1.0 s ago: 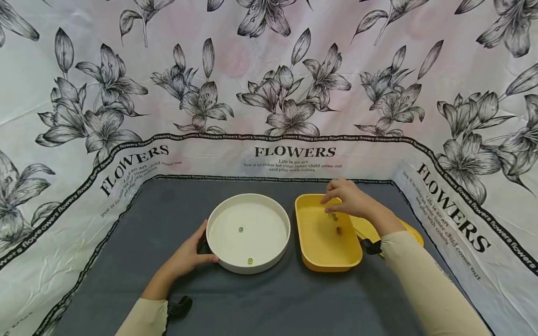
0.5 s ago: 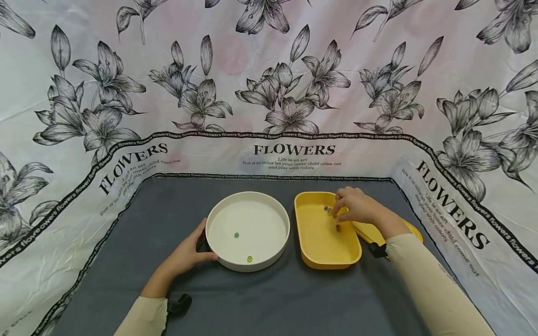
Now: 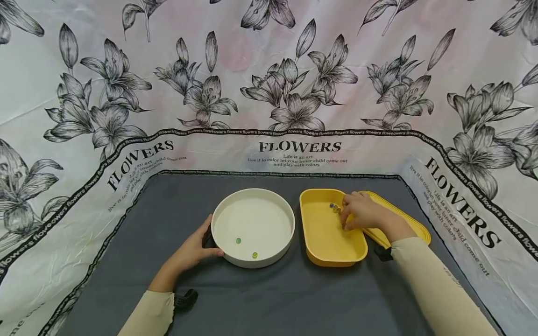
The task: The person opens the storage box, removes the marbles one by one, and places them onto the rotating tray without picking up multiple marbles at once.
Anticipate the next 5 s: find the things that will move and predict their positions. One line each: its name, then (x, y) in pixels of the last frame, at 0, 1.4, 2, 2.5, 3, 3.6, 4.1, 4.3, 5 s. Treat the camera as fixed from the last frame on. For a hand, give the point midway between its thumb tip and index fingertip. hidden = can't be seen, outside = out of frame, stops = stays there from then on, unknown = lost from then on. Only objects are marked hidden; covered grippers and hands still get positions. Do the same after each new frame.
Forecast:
brownish glass marble: hidden hidden (333, 213) (323, 212) (302, 211) (264, 210) (245, 208) (239, 213) (239, 212)
right hand: (346, 227) (344, 222) (340, 213) (331, 208) (316, 206) (289, 202) (271, 201) (263, 203) (256, 207)

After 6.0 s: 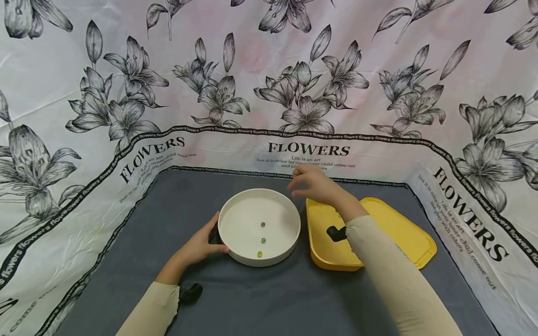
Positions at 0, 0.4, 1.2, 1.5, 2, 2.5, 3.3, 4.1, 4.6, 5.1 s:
red glass marble: (348, 223) (348, 223) (348, 223) (348, 223) (348, 223) (348, 223) (346, 213) (325, 204) (306, 201) (290, 199)
right hand: (294, 193) (316, 191) (347, 208) (349, 215) (348, 222) (349, 225) (348, 213) (325, 205) (309, 203) (293, 203)

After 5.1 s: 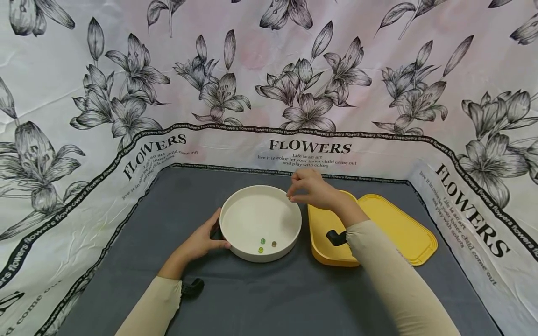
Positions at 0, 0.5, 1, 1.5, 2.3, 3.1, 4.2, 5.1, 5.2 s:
red glass marble: (289, 198) (275, 197) (265, 200) (270, 242) stops
amber glass marble: hidden hidden hidden hidden hidden hidden (346, 212) (345, 198) (342, 197)
right hand: (293, 201) (279, 199) (269, 200) (273, 195) (321, 189) (347, 209) (349, 216) (348, 202) (346, 202)

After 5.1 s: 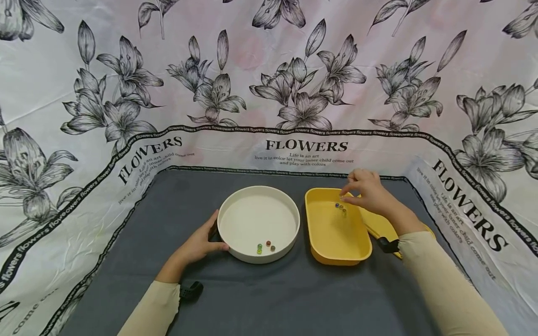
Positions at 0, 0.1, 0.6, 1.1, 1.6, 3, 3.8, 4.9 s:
amber glass marble: (341, 197) (338, 197) (322, 197) (293, 197) (267, 200) (244, 230) stops
right hand: (345, 200) (343, 200) (326, 199) (301, 199) (279, 202) (292, 198) (333, 204) (349, 224)

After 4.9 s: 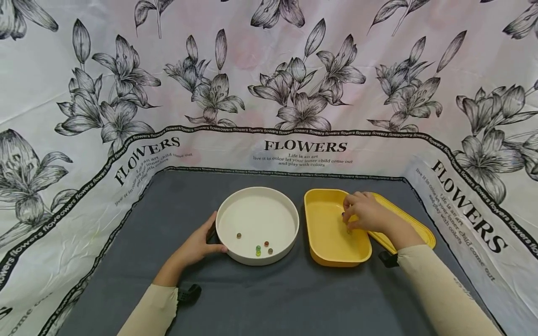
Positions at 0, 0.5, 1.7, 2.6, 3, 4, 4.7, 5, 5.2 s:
pale yellow glass marble: hidden hidden (350, 223) (340, 212) (332, 209) (311, 203) (297, 200) (288, 200) (283, 202)
right hand: (348, 225) (351, 230) (353, 225) (343, 213) (336, 210) (315, 203) (301, 201) (292, 201) (286, 203)

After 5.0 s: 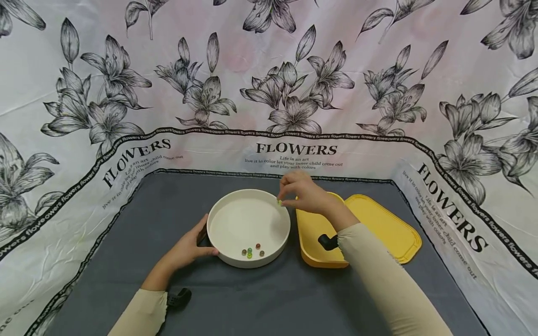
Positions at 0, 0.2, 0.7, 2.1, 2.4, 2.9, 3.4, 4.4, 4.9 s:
pale yellow glass marble: (279, 202) (272, 204) (257, 203) (243, 209) (244, 221) stops
right hand: (283, 203) (277, 205) (263, 204) (251, 208) (254, 202) (274, 193) (304, 195) (337, 217) (339, 221)

